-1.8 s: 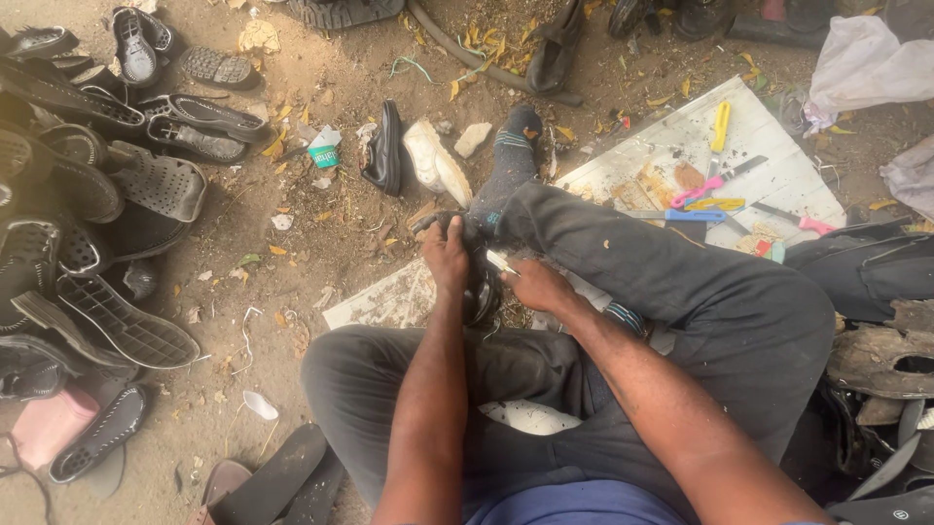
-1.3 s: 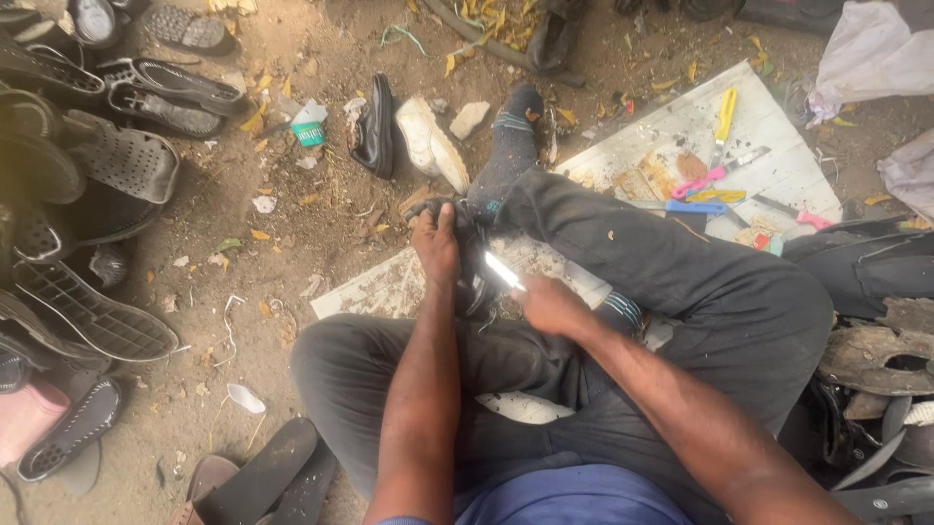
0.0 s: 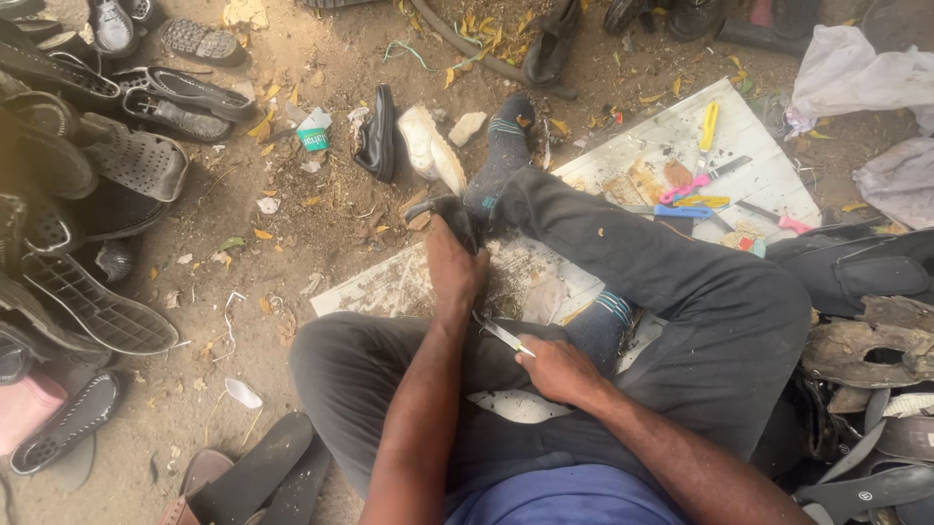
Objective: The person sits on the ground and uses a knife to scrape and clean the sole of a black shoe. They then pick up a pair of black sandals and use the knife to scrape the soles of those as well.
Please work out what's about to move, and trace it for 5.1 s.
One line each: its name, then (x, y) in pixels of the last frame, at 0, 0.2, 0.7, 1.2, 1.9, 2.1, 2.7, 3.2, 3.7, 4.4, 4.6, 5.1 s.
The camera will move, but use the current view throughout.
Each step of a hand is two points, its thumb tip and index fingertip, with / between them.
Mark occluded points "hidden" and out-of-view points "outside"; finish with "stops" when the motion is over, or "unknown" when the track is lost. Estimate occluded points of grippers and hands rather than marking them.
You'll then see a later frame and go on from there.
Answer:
white-handled knife: (506, 337) (509, 333) (495, 273) (498, 293) (486, 324) (480, 308) hidden hidden hidden (436, 238) (447, 251) (477, 287)
black shoe upper: (458, 233) (449, 228) (459, 251) (460, 246) (444, 251) (443, 254) (422, 264) (427, 273) (409, 286) (397, 280) (404, 284) (444, 323)
black shoe sole: hidden hidden hidden hidden (480, 260) (485, 257) (462, 260) (465, 253) (469, 243) (466, 260) (476, 250) (474, 252)
left hand: (481, 247)/(430, 211) (477, 238)/(425, 214) (455, 224)/(421, 206) (438, 210)/(440, 191) (407, 229)/(423, 231) (407, 232)/(419, 225) (420, 258)/(401, 248) (430, 276)/(415, 263) (399, 288)/(362, 280) (447, 251)/(437, 256) (442, 249)/(431, 258) (482, 295)/(475, 297)
right hand: (518, 353)/(524, 349) (519, 353)/(526, 352) (505, 281)/(502, 272) (504, 300)/(511, 308) (487, 352)/(489, 340) (473, 320)/(474, 328) (453, 247)/(444, 221) (471, 258)/(456, 233) (478, 278)/(470, 250) (457, 254)/(449, 235) (488, 301)/(477, 276) (513, 306)/(491, 290)

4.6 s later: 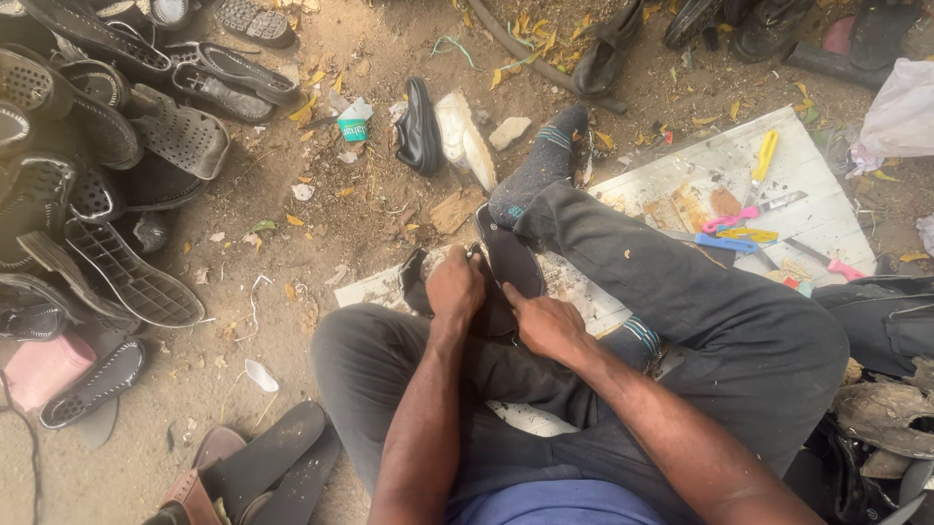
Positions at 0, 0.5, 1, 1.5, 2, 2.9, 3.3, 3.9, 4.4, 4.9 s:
white-handled knife: (481, 257) (509, 296) (570, 304) (521, 287) (514, 275) (559, 248) (532, 248) (545, 233) (546, 249) (513, 262)
black shoe upper: (435, 286) (473, 331) (492, 373) (465, 231) (751, 211) hidden hidden hidden hidden hidden
black shoe sole: (511, 258) (509, 260) (505, 259) (505, 259) (505, 259) (452, 251) outside hidden hidden hidden
white shoe: (464, 140) (464, 140) (464, 140) (464, 140) (464, 140) (464, 140) (468, 129) (470, 231) (488, 241) (492, 236)
left hand: (477, 255)/(464, 263) (514, 307)/(507, 307) (490, 353)/(479, 350) (473, 242)/(456, 215) (756, 301)/(710, 246) (426, 257)/(433, 263) (465, 147)/(458, 177) (513, 263)/(488, 254) (459, 254)/(449, 255) (470, 269)/(470, 266)
right hand: (519, 312)/(509, 285) (544, 319)/(523, 300) (600, 334)/(584, 301) (528, 302)/(522, 276) (535, 302)/(528, 272) (572, 282)/(572, 250) (546, 279)/(544, 247) (554, 266)/(556, 234) (553, 283)/(556, 246) (533, 301)/(532, 270)

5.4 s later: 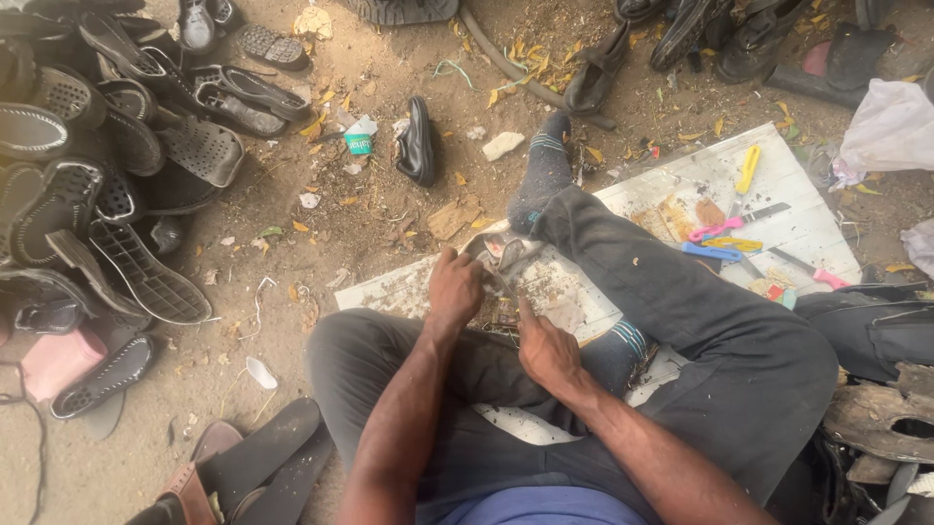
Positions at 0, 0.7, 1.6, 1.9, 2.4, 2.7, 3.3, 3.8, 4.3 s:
white-handled knife: (509, 293) (503, 315) (498, 283) (496, 309) (487, 300) (490, 313) (530, 344) (535, 332) (559, 328)
white shoe: (496, 251) (499, 253) (504, 250) (504, 256) (511, 252) (519, 259) (538, 273) (550, 278) (540, 275)
left hand: (482, 269)/(482, 277) (484, 263)/(480, 261) (483, 265)/(479, 264) (484, 267)/(481, 266) (485, 265)/(488, 269) (498, 275)/(496, 276) (545, 287)/(545, 288) (550, 286)/(554, 291) (506, 287)/(512, 297)
right hand: (520, 325)/(525, 294) (520, 344)/(519, 316) (495, 296)/(497, 282) (495, 328)/(495, 306) (484, 313)/(480, 320) (487, 330)/(482, 326) (519, 354)/(520, 361) (524, 343)/(520, 338) (551, 361)/(559, 347)

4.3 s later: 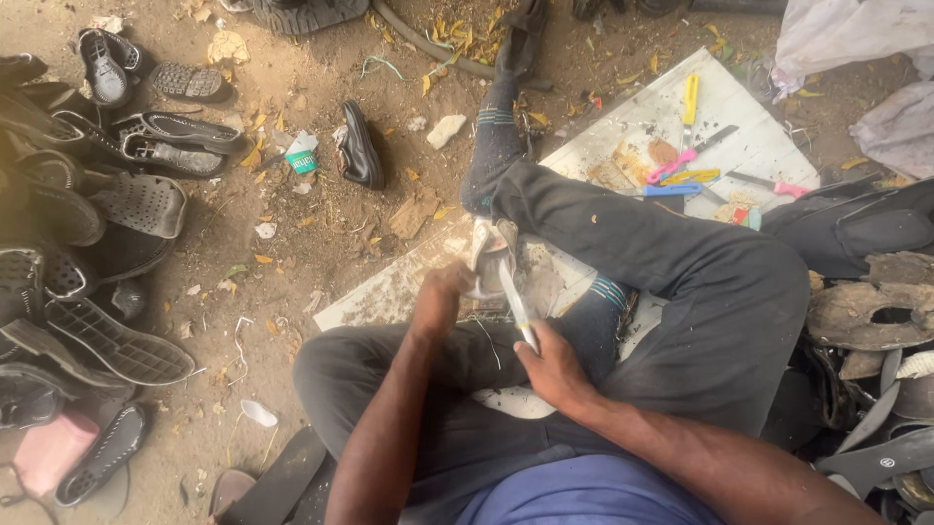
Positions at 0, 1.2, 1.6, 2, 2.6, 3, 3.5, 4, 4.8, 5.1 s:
white-handled knife: (517, 306) (910, 277) (899, 309) (654, 288) (517, 253) (511, 266) (509, 280) (510, 269) (489, 262) (482, 249)
white shoe: (489, 258) (491, 275) (500, 266) (466, 218) (470, 211) (475, 212) (484, 213) (451, 251) (451, 231) (451, 229)
left hand: (460, 277)/(468, 286) (481, 331)/(490, 304) (489, 302)/(497, 290) (512, 250)/(505, 248) (501, 232)/(501, 228) (498, 224)/(497, 222) (499, 244)/(503, 230) (490, 241)/(481, 246) (462, 218)/(464, 236) (457, 214)/(456, 240)
right hand: (516, 339)/(521, 324) (796, 238)/(776, 260) (837, 310)/(821, 298) (645, 329)/(621, 316) (518, 270)/(524, 277) (507, 274)/(512, 272) (509, 302)/(516, 279) (511, 278)/(510, 265) (489, 275)/(490, 262) (478, 259)/(480, 253)

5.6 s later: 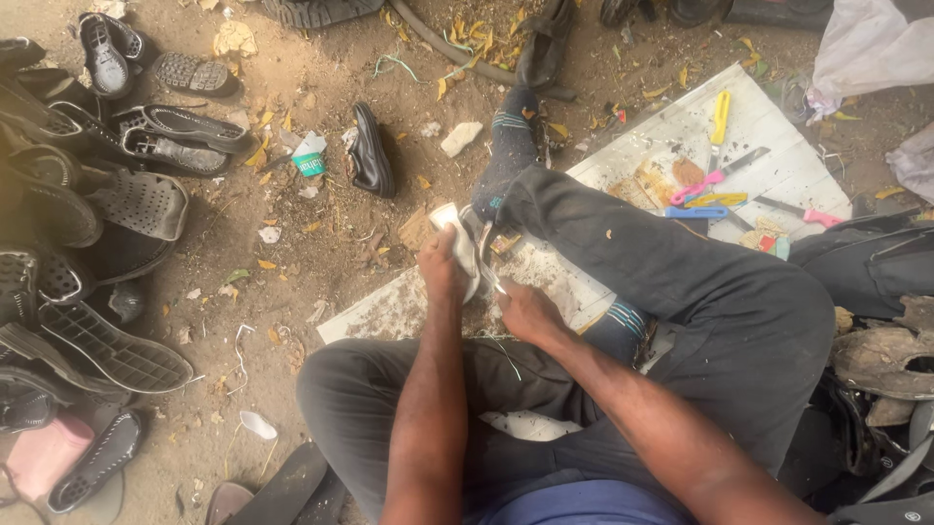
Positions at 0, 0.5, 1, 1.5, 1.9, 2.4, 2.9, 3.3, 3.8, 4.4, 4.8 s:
white-handled knife: (495, 281) (498, 308) (507, 290) (514, 326) (503, 326) (489, 256) (447, 233) (469, 252) (475, 279) (516, 321) (526, 256)
white shoe: (460, 248) (463, 234) (463, 241) (471, 240) (460, 244) (435, 262) (423, 266) (424, 268) (423, 274) (403, 321) (406, 314)
white shoe sole: hidden hidden hidden (500, 266) (499, 264) (484, 251) (481, 255) (474, 248) (472, 247) (480, 249) (474, 243)
left hand: (449, 225)/(449, 244) (490, 257)/(455, 223) (491, 248)/(465, 258) (488, 246)/(463, 249) (471, 240)/(466, 241) (443, 273)/(419, 270) (452, 243)/(442, 246) (448, 243)/(444, 248) (438, 251)/(434, 253) (392, 290)/(387, 291) (478, 268)/(464, 278)
right hand: (500, 296)/(501, 283) (502, 319)/(502, 315) (506, 296)/(505, 294) (512, 340)/(513, 333) (499, 336)/(505, 320) (502, 286)/(504, 259) (466, 245)/(459, 224) (501, 267)/(480, 245) (507, 295)/(488, 279) (546, 347)/(531, 323) (540, 284)/(537, 263)

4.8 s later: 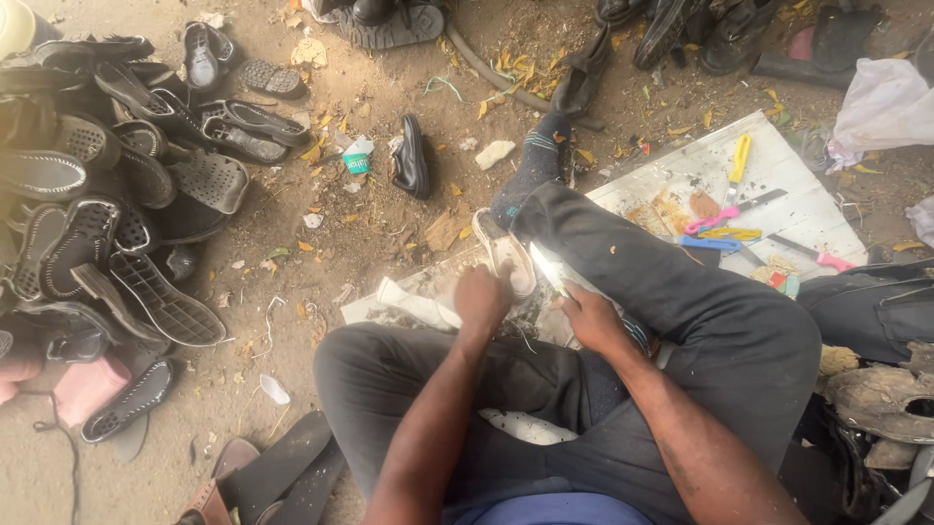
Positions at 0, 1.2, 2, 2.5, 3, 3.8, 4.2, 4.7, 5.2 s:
white-handled knife: (552, 273) (532, 271) (538, 300) (471, 248) (478, 256) (492, 271) (498, 294) (500, 323) (491, 307)
glossy black shoe: (410, 157) (435, 165) (477, 254) (472, 243) (477, 242) (481, 242) (481, 244) (487, 251) (490, 252)
left hand: (504, 277)/(490, 285) (438, 209)/(413, 170) (472, 279)/(470, 249) (485, 269)/(474, 261) (484, 266)/(473, 259) (474, 266)/(466, 250) (474, 268)/(464, 249) (484, 271)/(471, 249) (485, 274)/(470, 249)
right hand: (561, 300)/(561, 281) (544, 291)/(545, 275) (549, 325)/(550, 302) (486, 270)/(487, 247) (503, 287)/(499, 258) (514, 299)/(513, 282) (505, 312)/(504, 312) (496, 332)/(500, 333) (488, 307)/(487, 311)

